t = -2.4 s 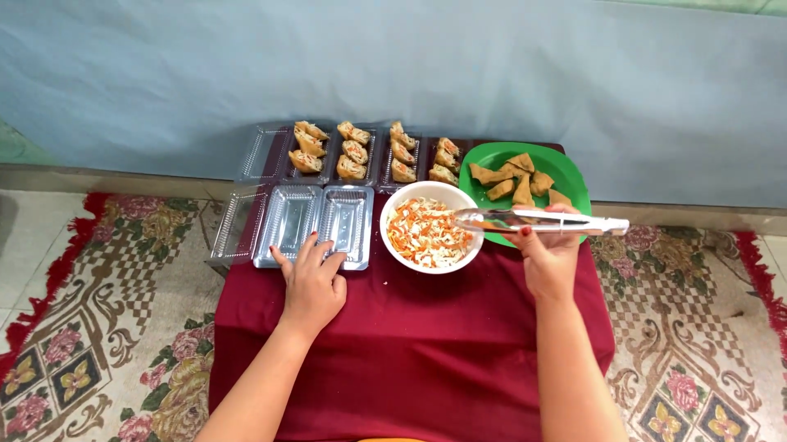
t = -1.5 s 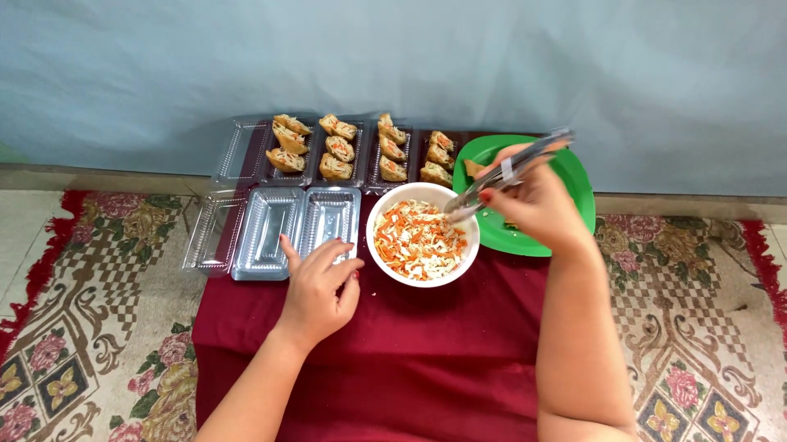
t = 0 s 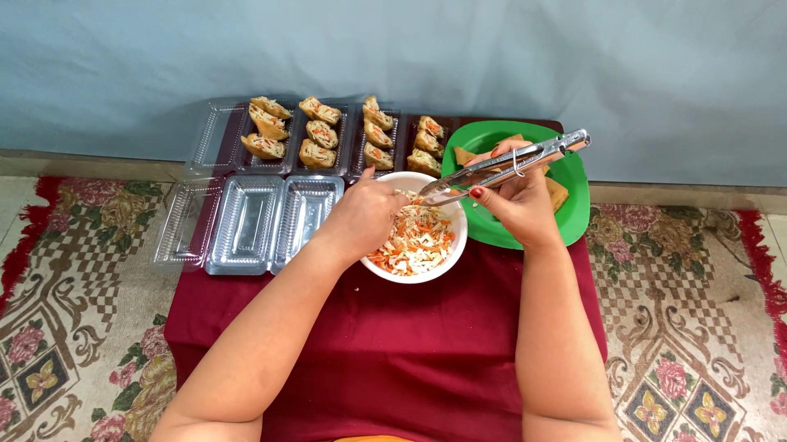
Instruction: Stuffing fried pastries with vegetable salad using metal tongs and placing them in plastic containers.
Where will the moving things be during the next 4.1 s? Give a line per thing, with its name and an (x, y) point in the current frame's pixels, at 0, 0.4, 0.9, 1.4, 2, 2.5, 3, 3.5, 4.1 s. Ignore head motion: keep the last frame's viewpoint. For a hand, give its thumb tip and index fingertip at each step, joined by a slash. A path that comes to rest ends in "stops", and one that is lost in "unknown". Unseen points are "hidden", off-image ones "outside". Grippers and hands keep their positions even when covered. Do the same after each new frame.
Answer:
left hand: (394, 201)/(406, 204) (399, 203)/(404, 207) (404, 220)/(410, 220) (390, 213)/(410, 204) (390, 206)/(407, 208) (395, 205)/(395, 209) (394, 204)/(403, 200) (397, 214)/(408, 208) (406, 211)/(413, 216)

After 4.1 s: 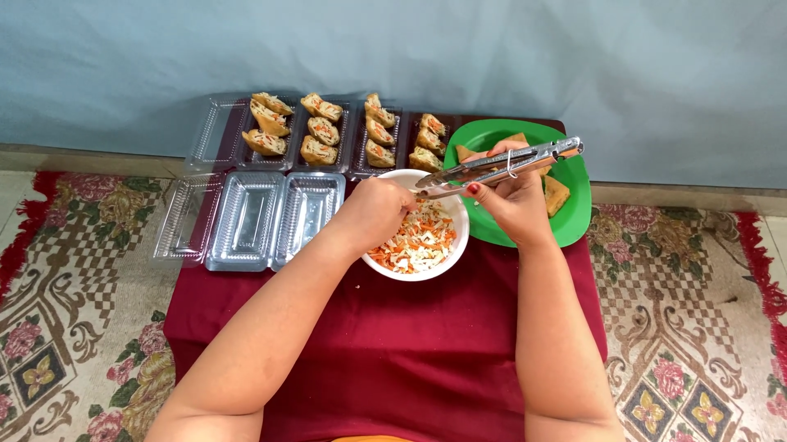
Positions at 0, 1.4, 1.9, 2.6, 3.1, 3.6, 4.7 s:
left hand: (403, 209)/(410, 214) (398, 201)/(404, 213) (421, 196)/(418, 207) (420, 215)/(424, 213) (399, 203)/(411, 194) (394, 203)/(409, 193) (392, 206)/(388, 208)

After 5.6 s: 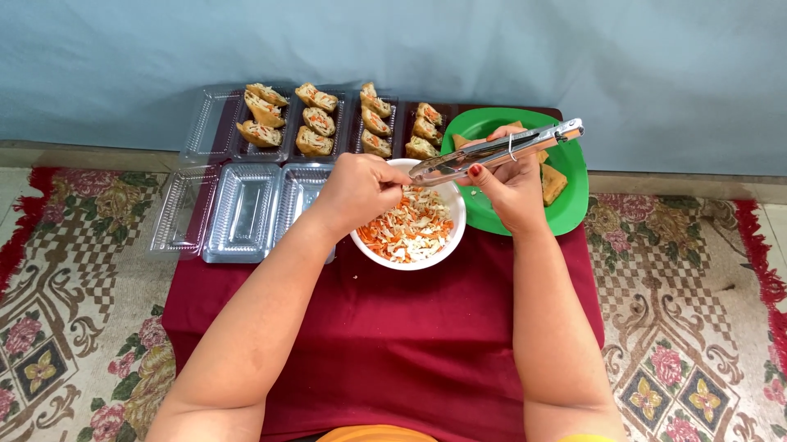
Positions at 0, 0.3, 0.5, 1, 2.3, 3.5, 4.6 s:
left hand: (394, 189)/(410, 184) (403, 195)/(417, 194) (404, 198)/(419, 199) (420, 230)/(435, 230) (403, 202)/(422, 198) (377, 186)/(393, 182) (387, 189)/(383, 198)

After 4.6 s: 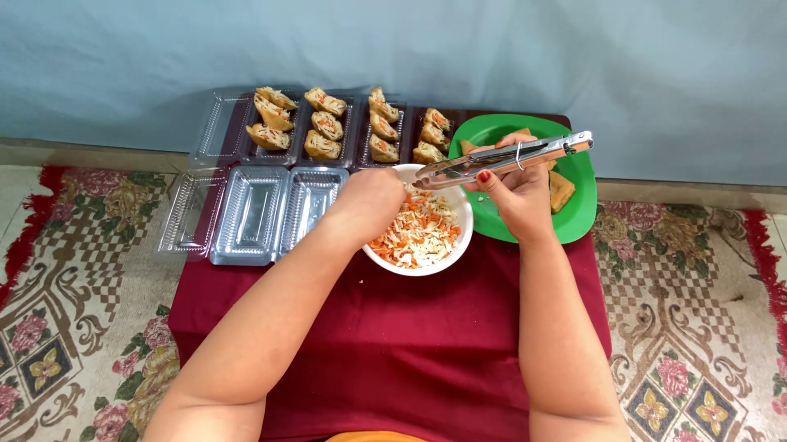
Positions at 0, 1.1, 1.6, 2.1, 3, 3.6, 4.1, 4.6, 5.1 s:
left hand: (393, 193)/(390, 202) (396, 211)/(414, 203) (402, 210)/(414, 206) (401, 210)/(418, 204) (397, 205)/(412, 192) (389, 196)/(405, 179) (397, 199)/(413, 197) (425, 208)/(432, 212) (415, 208)/(420, 213)

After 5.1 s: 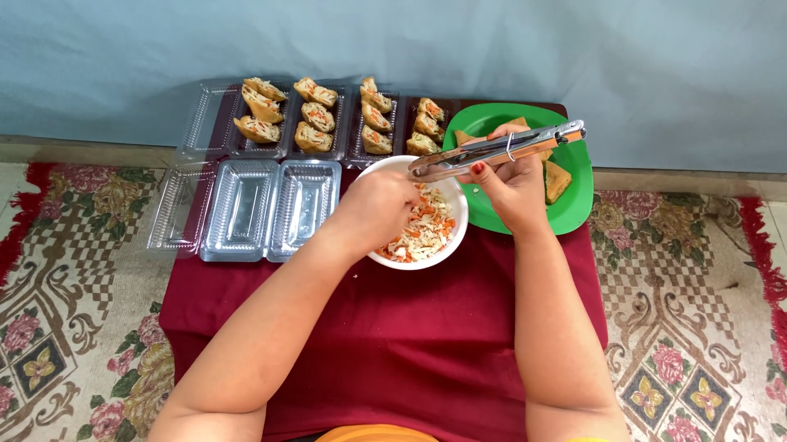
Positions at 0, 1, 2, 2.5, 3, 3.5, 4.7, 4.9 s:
metal tongs: (497, 151) (499, 152) (476, 171) (499, 173) (492, 171) (499, 174) (657, 151) (659, 150)
left hand: (409, 202)/(414, 207) (402, 192)/(415, 192) (360, 213)/(359, 183) (354, 196)/(367, 158) (365, 167)/(380, 150) (376, 177)/(374, 183) (517, 182)/(514, 188) (518, 182)/(516, 188)
right hand: (478, 161)/(497, 139) (481, 159)/(499, 138) (451, 191)/(466, 162) (479, 187)/(493, 158) (468, 190)/(476, 162) (478, 189)/(485, 159) (682, 139)/(676, 149) (678, 136)/(672, 145)

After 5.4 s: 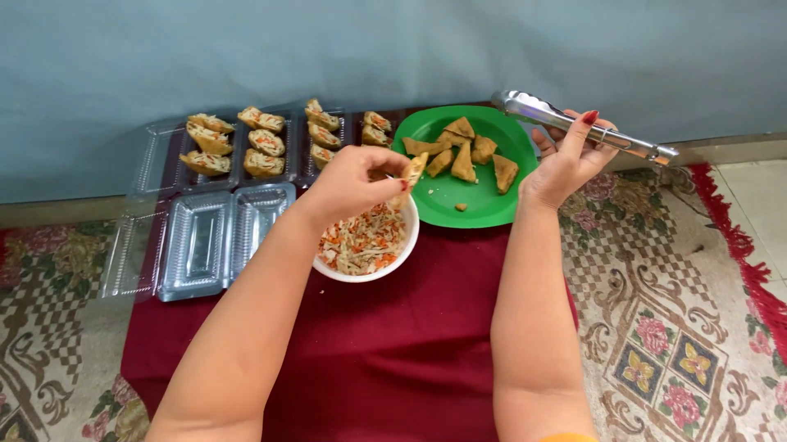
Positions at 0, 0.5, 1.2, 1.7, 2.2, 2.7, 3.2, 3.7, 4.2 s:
metal tongs: (584, 128) (578, 127) (558, 126) (454, 251) (372, 332) (395, 330) (414, 170) (436, 178) (452, 164)
triangular fried pastry: (414, 169) (448, 193) (448, 193) (448, 193) (448, 193) (448, 193) hidden hidden hidden
split-open fried pastry: (439, 162) (421, 159) (389, 155) (315, 167) (317, 165) (315, 163) (310, 168) (306, 163) (305, 162)
left hand: (398, 189)/(411, 173) (446, 178)/(452, 168) (372, 157)/(388, 130) (300, 179)/(298, 140) (303, 181)/(304, 139) (312, 182)/(303, 138) (319, 188)/(305, 143) (315, 185)/(300, 139) (318, 182)/(299, 133)
right hand: (601, 112)/(600, 122) (589, 111)/(591, 119) (567, 113)/(570, 118) (413, 277)/(437, 231) (351, 352)/(354, 319) (360, 350)/(379, 331) (399, 193)/(403, 160) (409, 208)/(418, 169) (418, 194)/(442, 154)

